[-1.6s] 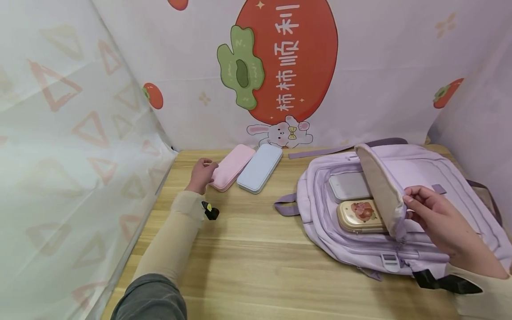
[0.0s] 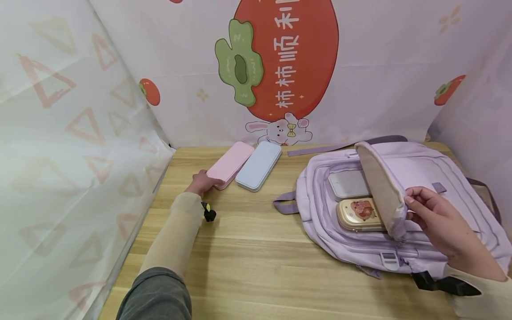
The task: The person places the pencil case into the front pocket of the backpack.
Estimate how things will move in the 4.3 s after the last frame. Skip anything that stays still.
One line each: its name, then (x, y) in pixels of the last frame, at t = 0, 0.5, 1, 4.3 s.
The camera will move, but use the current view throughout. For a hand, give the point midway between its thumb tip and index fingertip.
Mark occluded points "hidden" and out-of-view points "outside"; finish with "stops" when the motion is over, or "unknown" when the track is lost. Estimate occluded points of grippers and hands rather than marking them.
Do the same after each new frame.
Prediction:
pink pencil case: (230, 164) (229, 164) (228, 164) (282, 164)
left hand: (214, 178) (213, 176) (208, 172) (250, 167)

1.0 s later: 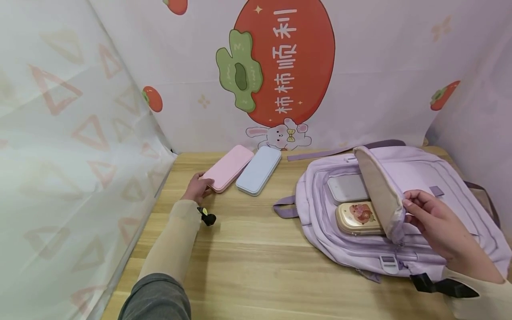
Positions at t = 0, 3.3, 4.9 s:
pink pencil case: (228, 168) (281, 168) (319, 186)
left hand: (209, 176) (250, 171) (287, 180)

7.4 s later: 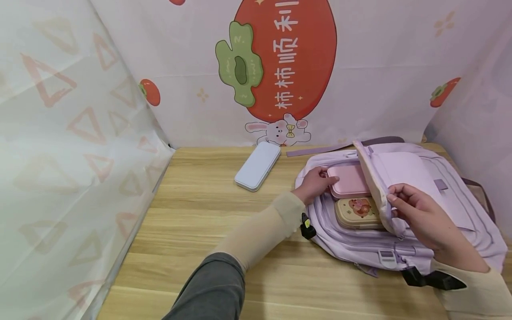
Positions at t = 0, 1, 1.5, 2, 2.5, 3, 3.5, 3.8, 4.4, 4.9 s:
left hand: (337, 175) (330, 170) (298, 158) (264, 152) (241, 161) (241, 168) (247, 176) (247, 177) (244, 171) (242, 168)

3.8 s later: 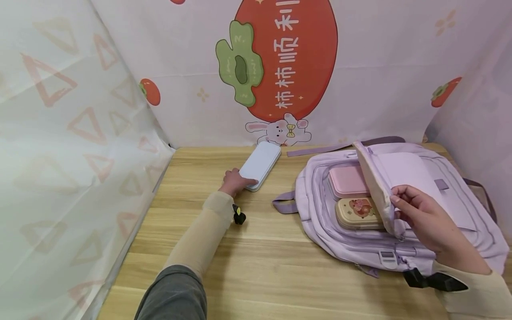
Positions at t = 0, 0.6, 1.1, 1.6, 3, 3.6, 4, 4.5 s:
light blue pencil case: (259, 164) (260, 165) (261, 166) (263, 160) (296, 181) (312, 199) (324, 208) (330, 207)
left hand: (247, 177) (245, 171) (242, 168) (241, 165) (265, 174) (281, 185) (292, 191) (297, 194)

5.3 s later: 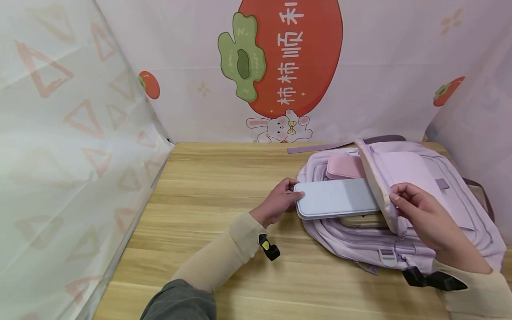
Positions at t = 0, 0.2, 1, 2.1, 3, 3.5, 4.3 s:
light blue pencil case: (338, 198) (338, 198) (344, 196) (353, 198) (360, 201) stops
left hand: (304, 190) (306, 189) (325, 186) (345, 192) (333, 174) (338, 174) (317, 182)
right hand: (392, 197) (389, 197) (381, 196) (381, 192) (391, 190) (392, 189) (365, 196)

